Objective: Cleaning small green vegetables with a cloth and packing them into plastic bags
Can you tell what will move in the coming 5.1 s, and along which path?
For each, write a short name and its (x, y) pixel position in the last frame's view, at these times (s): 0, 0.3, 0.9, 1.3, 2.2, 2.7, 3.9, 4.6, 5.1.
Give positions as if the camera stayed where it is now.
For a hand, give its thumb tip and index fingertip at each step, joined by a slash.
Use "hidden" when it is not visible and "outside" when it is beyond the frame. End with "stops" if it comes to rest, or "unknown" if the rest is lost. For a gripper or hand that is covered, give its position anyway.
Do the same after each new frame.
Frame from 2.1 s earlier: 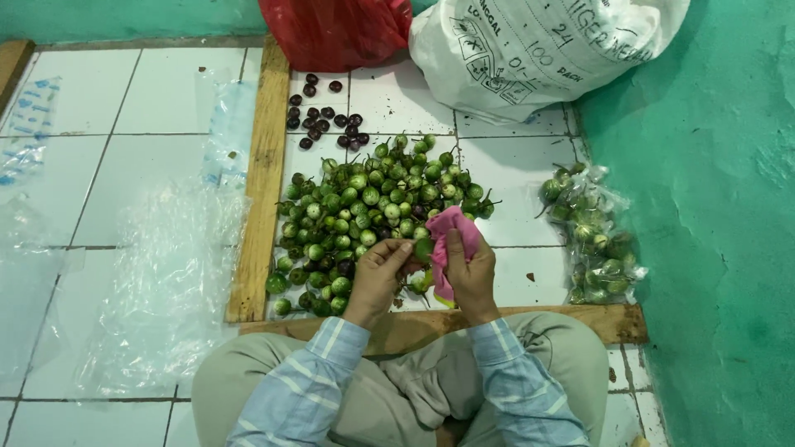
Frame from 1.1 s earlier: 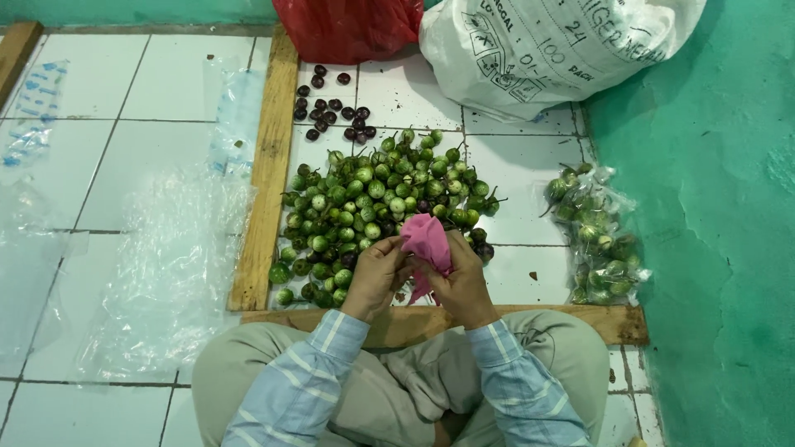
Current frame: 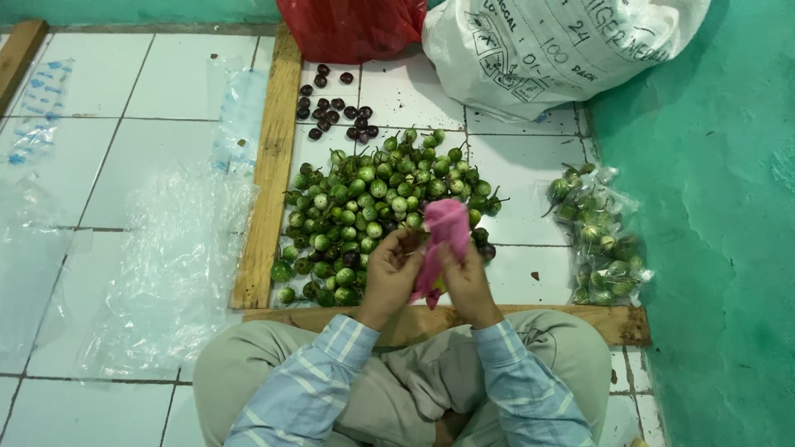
pink cloth: (443, 240) (441, 245) (450, 246) (444, 248) (436, 245) (442, 246) (439, 242) (486, 248) (488, 245)
small round green eggplant: hidden (422, 250) (412, 255) (412, 263) hidden hidden hidden hidden (396, 325)
left hand: (428, 251)/(424, 233) (415, 241)/(420, 240) (432, 255)/(430, 234) (434, 258)/(435, 237) (425, 244)/(427, 242) (431, 255)/(427, 243) (426, 251)/(423, 251) (402, 324)/(394, 320) (393, 312)/(380, 311)
right hand: (440, 245)/(429, 241) (428, 245)/(426, 256) (435, 236)/(434, 243) (435, 241)/(427, 237) (432, 244)/(428, 242) (439, 238)/(430, 257) (441, 238)/(443, 247) (499, 227)/(488, 245) (501, 225)/(490, 243)

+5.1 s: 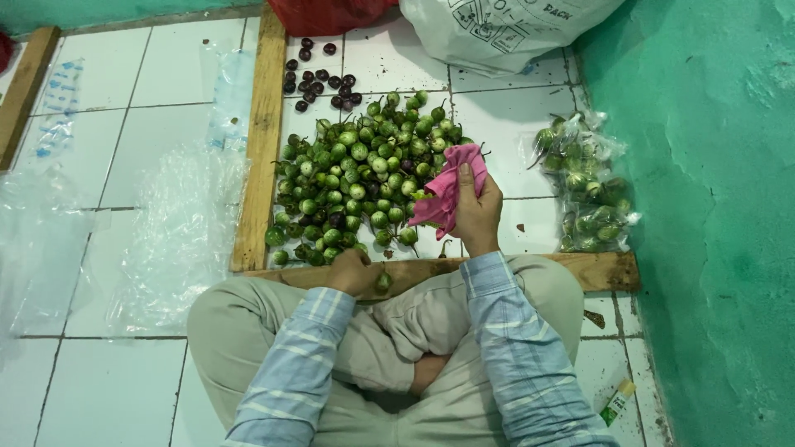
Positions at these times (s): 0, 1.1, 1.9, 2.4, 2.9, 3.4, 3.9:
pink cloth: (451, 186) (427, 187) (403, 197) (396, 198) (395, 196) (389, 194) (396, 197)
left hand: (379, 266)/(369, 266) (390, 239)/(388, 239) (391, 202)/(395, 198) (392, 205)/(393, 203) (384, 198)/(385, 207) (380, 195)/(381, 207) (381, 195)/(384, 200)
right hand: (461, 164)/(453, 184) (434, 165)/(428, 179) (405, 181)/(405, 197) (396, 187)/(394, 200) (384, 200)/(390, 204) (368, 206)/(375, 209) (391, 193)/(392, 208)

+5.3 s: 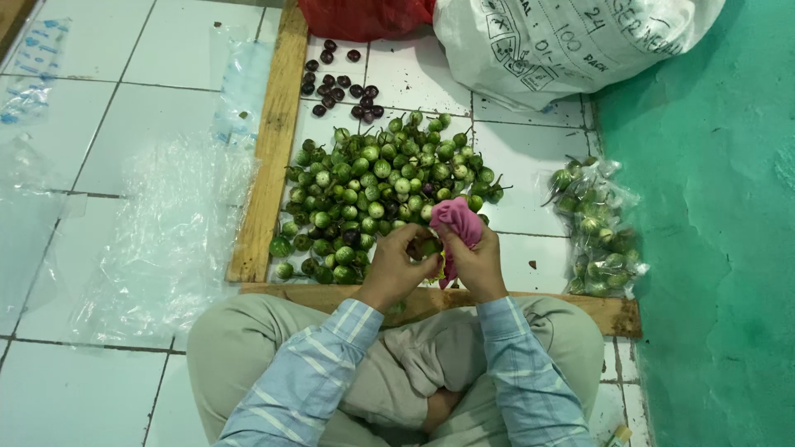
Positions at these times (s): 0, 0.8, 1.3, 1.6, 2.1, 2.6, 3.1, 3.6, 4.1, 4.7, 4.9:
pink cloth: (456, 231) (447, 232) (428, 231) (436, 228) (444, 232) (431, 230) (443, 234) (437, 243) (470, 226) (481, 229) (484, 227)
small round green eggplant: (426, 247) (419, 251) hidden hidden hidden hidden hidden (415, 253) (388, 258) (380, 284) (378, 292)
left hand: (438, 256)/(433, 238) (436, 248)/(434, 229) (410, 230)/(416, 231) (419, 229)/(423, 226) (428, 239)/(424, 224) (409, 222)/(414, 223) (429, 231)/(433, 225) (427, 263)/(402, 205) (402, 268)/(393, 259) (380, 287)/(365, 302) (379, 291)/(366, 309)
right hand: (437, 228)/(442, 226) (440, 232)/(436, 225) (413, 236)/(418, 229) (428, 237)/(429, 227) (435, 227)/(432, 216) (447, 228)/(421, 244) (450, 224)/(437, 226) (414, 244)/(422, 240) (463, 209)/(464, 205) (473, 210)/(475, 200) (476, 214)/(477, 204)

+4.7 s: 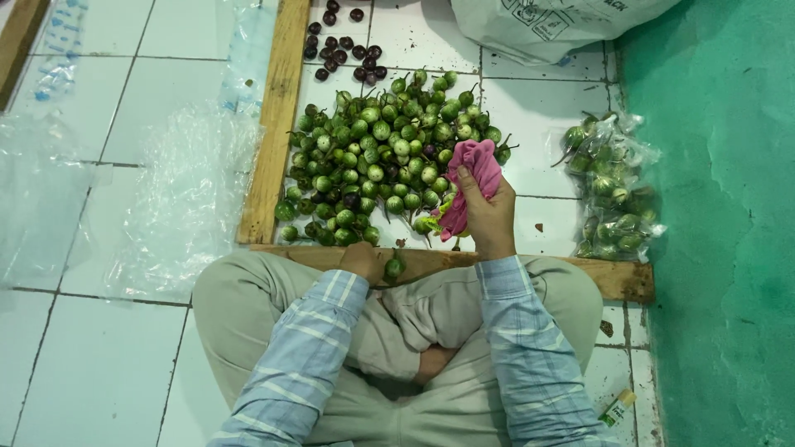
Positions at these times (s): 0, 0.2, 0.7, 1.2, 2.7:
pink cloth: (468, 183) (472, 181) (467, 185) (440, 187) (415, 191)
small round green eggplant: (380, 245) (378, 253) (374, 272) stops
left hand: (384, 250)/(370, 265) (382, 254)/(370, 270) (338, 226)/(333, 235) (349, 220)/(344, 215) (408, 205)/(408, 181)
right hand: (460, 163)/(463, 153) (464, 168)/(466, 158) (453, 168)/(454, 161) (419, 175)/(426, 182) (408, 184)/(407, 175)

